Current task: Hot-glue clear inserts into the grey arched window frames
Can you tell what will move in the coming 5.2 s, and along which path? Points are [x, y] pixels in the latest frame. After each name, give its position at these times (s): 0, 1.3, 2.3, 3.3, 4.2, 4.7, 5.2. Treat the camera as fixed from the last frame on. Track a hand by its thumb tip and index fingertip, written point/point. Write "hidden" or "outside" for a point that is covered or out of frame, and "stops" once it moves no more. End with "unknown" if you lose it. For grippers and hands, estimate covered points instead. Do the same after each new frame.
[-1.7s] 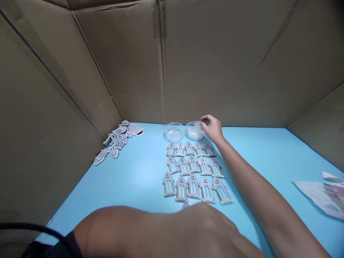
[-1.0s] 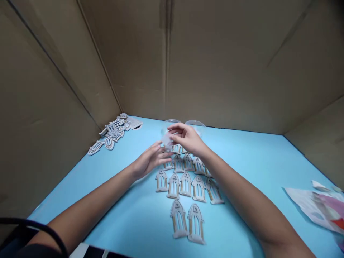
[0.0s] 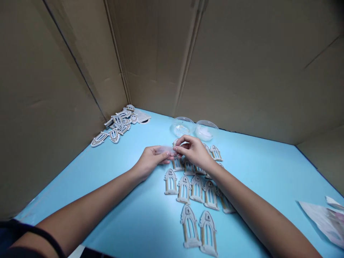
clear plastic insert: hidden hidden hidden hidden [175, 148] [187, 142] [186, 146]
left hand: [175, 153]/[173, 152] [173, 149]/[169, 148] [173, 161]/[174, 163] [171, 148]/[170, 150] [174, 150]/[169, 152] [169, 147]/[166, 149] [169, 147]/[166, 149]
right hand: [171, 148]/[177, 147] [179, 143]/[177, 144] [178, 151]/[174, 148] [205, 128]/[205, 128] [177, 148]/[178, 143] [189, 140]/[187, 140] [191, 144]/[186, 142]

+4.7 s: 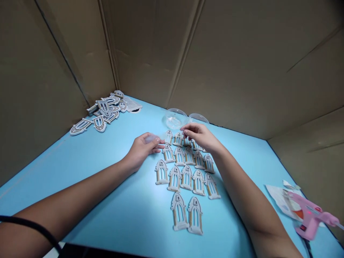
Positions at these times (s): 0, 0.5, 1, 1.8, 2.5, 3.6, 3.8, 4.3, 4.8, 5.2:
left hand: [162, 139]/[158, 141] [161, 139]/[158, 140] [161, 139]/[158, 140] [165, 140]/[159, 141] [160, 142]/[163, 142] [164, 143]/[163, 144] [169, 146]/[163, 146] [162, 144]/[164, 143] stops
right hand: [182, 132]/[179, 132] [183, 136]/[177, 134] [181, 135]/[179, 134] [177, 140]/[176, 139] [186, 137]/[180, 134] [187, 139]/[188, 139] [182, 139]/[181, 142] [199, 136]/[198, 135] [197, 142]/[196, 139] [195, 141]/[196, 139]

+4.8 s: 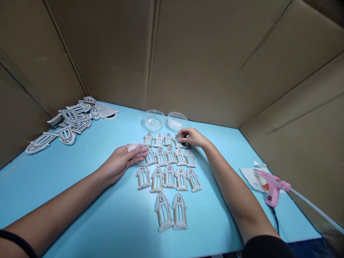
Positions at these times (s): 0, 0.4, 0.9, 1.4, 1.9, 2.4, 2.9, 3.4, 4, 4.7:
stack of clear plastic inserts: [134, 148] [134, 148] [135, 149] [142, 160] [141, 151] [140, 152] [139, 154] hidden hidden hidden
clear plastic insert: hidden hidden hidden [156, 159] [190, 140] [186, 142] hidden hidden hidden hidden
left hand: [141, 148]/[144, 147] [141, 147]/[144, 147] [142, 148]/[145, 148] [156, 162]/[153, 163] [146, 153]/[150, 151] [146, 153]/[149, 153] [150, 154]/[147, 154] [138, 149]/[142, 144] [141, 154]/[149, 154] [142, 157]/[149, 156]
right hand: [178, 141]/[177, 138] [176, 141]/[177, 138] [175, 143]/[177, 140] [158, 158]/[158, 152] [188, 138]/[191, 136] [186, 142]/[186, 141] [150, 161]/[155, 157] [154, 152]/[150, 153] [151, 151]/[150, 152] [152, 153]/[150, 155]

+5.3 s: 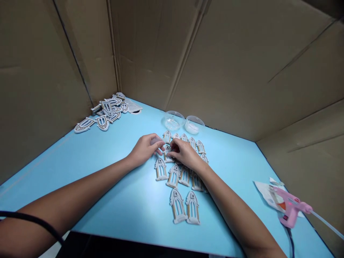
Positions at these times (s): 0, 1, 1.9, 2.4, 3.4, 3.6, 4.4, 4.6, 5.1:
stack of clear plastic inserts: [155, 142] hidden hidden [163, 152] [166, 147] [166, 146] [176, 166] [175, 164] [168, 149]
left hand: [165, 142]/[163, 145] [167, 150]/[167, 154] [168, 150]/[168, 153] [174, 157]/[168, 160] [173, 146]/[169, 148] [175, 147]/[170, 148] [183, 169]/[171, 170] [182, 166]/[171, 168] [169, 152]/[170, 149]
right hand: [168, 154]/[172, 150] [181, 152]/[181, 151] [180, 154]/[179, 153] [175, 156]/[177, 155] [192, 151]/[191, 150] [190, 152]/[188, 151] [175, 172]/[173, 163] [178, 168]/[177, 166] [202, 133]/[203, 124]

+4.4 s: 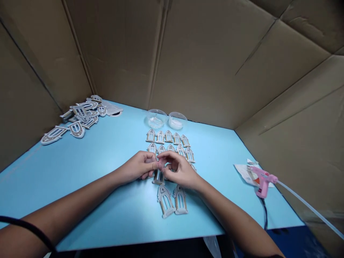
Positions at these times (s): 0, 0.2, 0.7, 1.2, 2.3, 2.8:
stack of clear plastic inserts: [159, 163] [158, 162] [151, 148] [158, 161] [156, 149] [157, 150]
left hand: [166, 166]/[156, 168] [164, 163]/[155, 166] [152, 151]/[154, 148] [165, 164]/[152, 164] [161, 153]/[155, 155] [160, 152]/[154, 158]
right hand: [159, 169]/[156, 162] [160, 166]/[160, 163] [182, 129]/[183, 119] [155, 170]/[155, 160] [183, 151]/[181, 150] [184, 153]/[180, 154]

